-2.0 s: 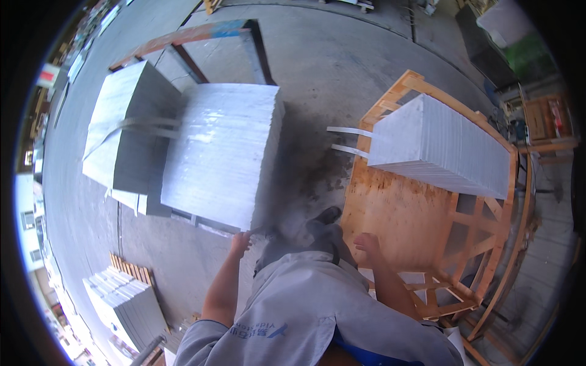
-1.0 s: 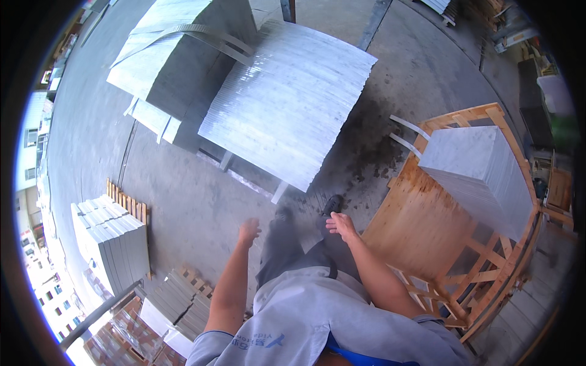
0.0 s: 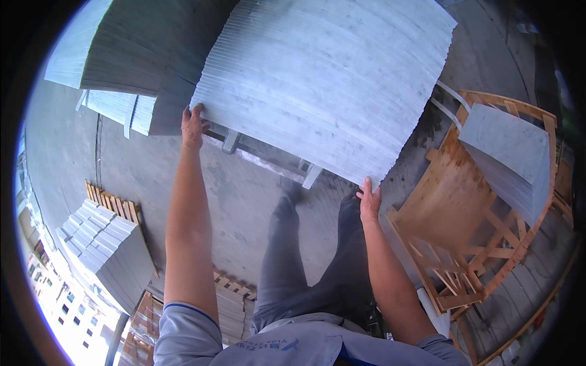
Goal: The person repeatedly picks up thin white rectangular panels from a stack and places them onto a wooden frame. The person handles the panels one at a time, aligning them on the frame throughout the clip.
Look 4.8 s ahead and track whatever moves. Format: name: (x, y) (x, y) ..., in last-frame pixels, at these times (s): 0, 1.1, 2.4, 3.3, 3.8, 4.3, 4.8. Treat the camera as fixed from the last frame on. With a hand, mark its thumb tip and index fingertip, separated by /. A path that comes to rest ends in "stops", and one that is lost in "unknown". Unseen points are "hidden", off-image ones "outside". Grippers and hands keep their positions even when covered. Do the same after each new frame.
thin white stone panel: (279, 146) (282, 148) (277, 160) (311, 203) (402, 246) (446, 237) (464, 199)
left hand: (199, 104)/(194, 105) (194, 108)/(194, 111) (233, 138)/(233, 143) (276, 202)/(277, 199) (352, 243)/(352, 234) (434, 212)/(428, 209) (467, 169)/(461, 169)
right hand: (368, 179)/(369, 181) (368, 182)/(367, 189) (360, 196)/(356, 197) (365, 249)/(365, 242) (445, 282)/(438, 284) (463, 283)/(459, 279) (471, 251)/(466, 248)

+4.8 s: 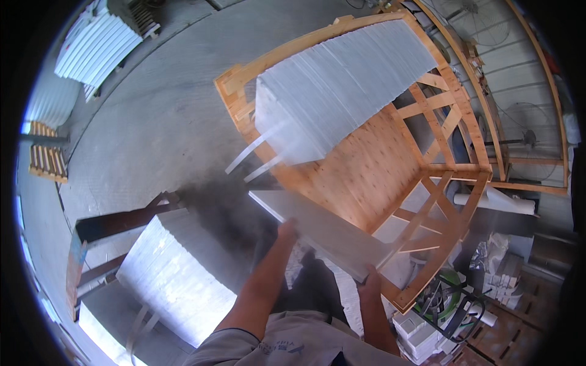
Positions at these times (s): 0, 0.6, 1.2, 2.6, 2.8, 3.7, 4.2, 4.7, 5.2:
thin white stone panel: (322, 232) (313, 212) (294, 198) (269, 157) (267, 158) (279, 146) (287, 144) (274, 132) (274, 132)
left hand: (295, 219)/(295, 221) (310, 218)/(309, 225) (268, 190)/(267, 194) (242, 140)/(240, 140) (240, 140)/(237, 139) (259, 116)/(254, 114) (281, 128)/(269, 130) (225, 227)/(230, 233) (235, 252)/(236, 252)
right hand: (364, 267)/(366, 260) (331, 243)/(331, 238) (335, 225)/(331, 221) (298, 181)/(294, 176) (297, 177)/(293, 172) (309, 162)/(298, 157) (306, 189)/(298, 191) (347, 219)/(341, 219) (346, 233)/(344, 234)

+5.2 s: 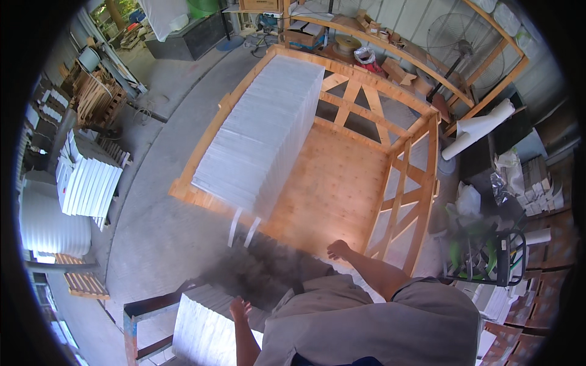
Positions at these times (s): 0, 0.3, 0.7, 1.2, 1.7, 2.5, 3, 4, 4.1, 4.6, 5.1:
thin white stone panel: hidden hidden hidden hidden outside outside outside (298, 364) (299, 364) (330, 353) (352, 309)
left hand: (239, 297)/(241, 297) (247, 314)/(250, 312) (284, 350)/(287, 349) (315, 358)/(316, 355) outside outside outside outside outside outside/(326, 363) (342, 327)/(341, 323)
right hand: (327, 249)/(327, 251) (319, 263)/(320, 266) (345, 285)/(346, 287) (324, 281)/(326, 281) (326, 301)/(329, 300) (296, 335)/(300, 326) (294, 341)/(301, 332) (318, 342)/(320, 339) (320, 346)/(322, 343) (359, 346)/(352, 343) (374, 309)/(375, 308)

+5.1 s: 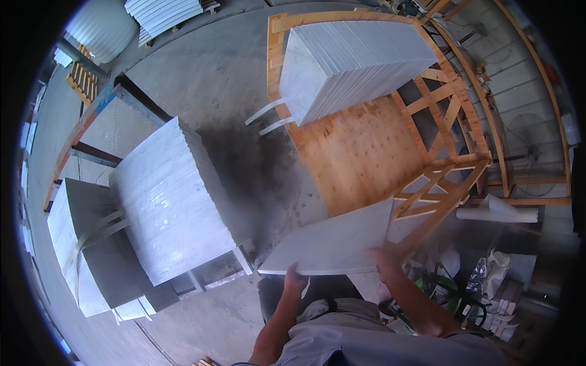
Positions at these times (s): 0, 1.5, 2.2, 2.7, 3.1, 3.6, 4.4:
thin white stone panel: (334, 242) (321, 142) (300, 126) (290, 108) (283, 95) (280, 96) (300, 65)
left hand: (297, 266)/(298, 262) (317, 143)/(312, 149) (282, 106)/(280, 114) (274, 89)/(273, 96) (272, 75)/(271, 80) (271, 74)/(271, 75) (292, 46)/(292, 57)
right hand: (369, 249)/(368, 252) (335, 167)/(333, 169) (339, 159)/(334, 165) (313, 129)/(315, 148) (305, 115)/(305, 134) (299, 112)/(296, 131) (315, 115)/(304, 116)

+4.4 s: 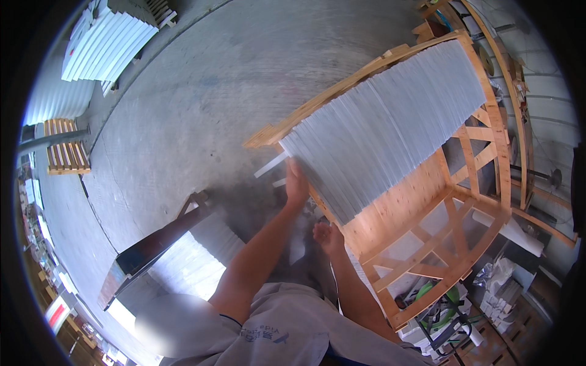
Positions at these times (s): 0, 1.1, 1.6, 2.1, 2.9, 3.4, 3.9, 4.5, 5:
thin white stone panel: (309, 183) (283, 170) (293, 178) (288, 180) (287, 174) (306, 169) stops
left hand: (294, 160)/(296, 158) (285, 150)/(277, 153) (300, 156)/(287, 164) (302, 157)/(288, 166) (299, 152)/(281, 158) (288, 155)/(279, 148) (267, 277)/(269, 281) (296, 327)/(299, 325) (270, 326)/(274, 321)
right hand: (334, 222)/(322, 223) (346, 263)/(338, 263) (352, 228)/(342, 226) (351, 201)/(335, 193) (347, 207)/(339, 209) (353, 273)/(347, 273) (369, 265)/(366, 265) (352, 276)/(353, 275) (308, 308)/(311, 305)

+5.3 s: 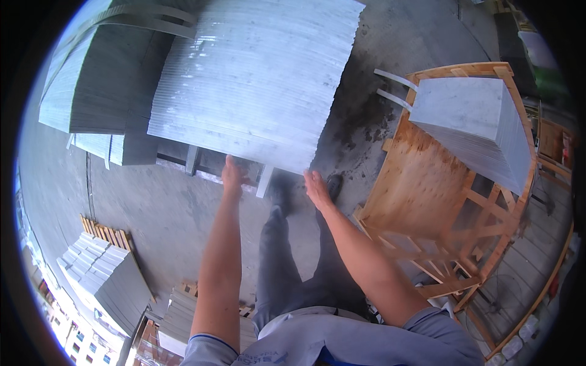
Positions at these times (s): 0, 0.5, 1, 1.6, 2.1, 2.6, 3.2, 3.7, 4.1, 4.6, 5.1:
thin white stone panel: (224, 154) (224, 153) (223, 153) (225, 149) (226, 149) (223, 152) (223, 153) (220, 152) (220, 150) (221, 151) (220, 169)
left hand: (230, 155)/(235, 160) (234, 148)/(241, 156) (233, 150)/(239, 156) (231, 153)/(239, 159) (231, 153)/(238, 157) (231, 151)/(237, 156) (231, 150)/(237, 155) (167, 140)/(158, 146) (151, 127)/(152, 126) (153, 126)/(151, 127) (166, 156)/(166, 160)
right hand: (305, 172)/(310, 176) (297, 165)/(309, 173) (296, 167)/(309, 175) (295, 169)/(308, 178) (295, 168)/(307, 179) (297, 166)/(306, 176) (297, 165)/(302, 178) (299, 165)/(303, 182) (301, 167)/(305, 178) (301, 166)/(302, 179) (294, 193)/(294, 195)

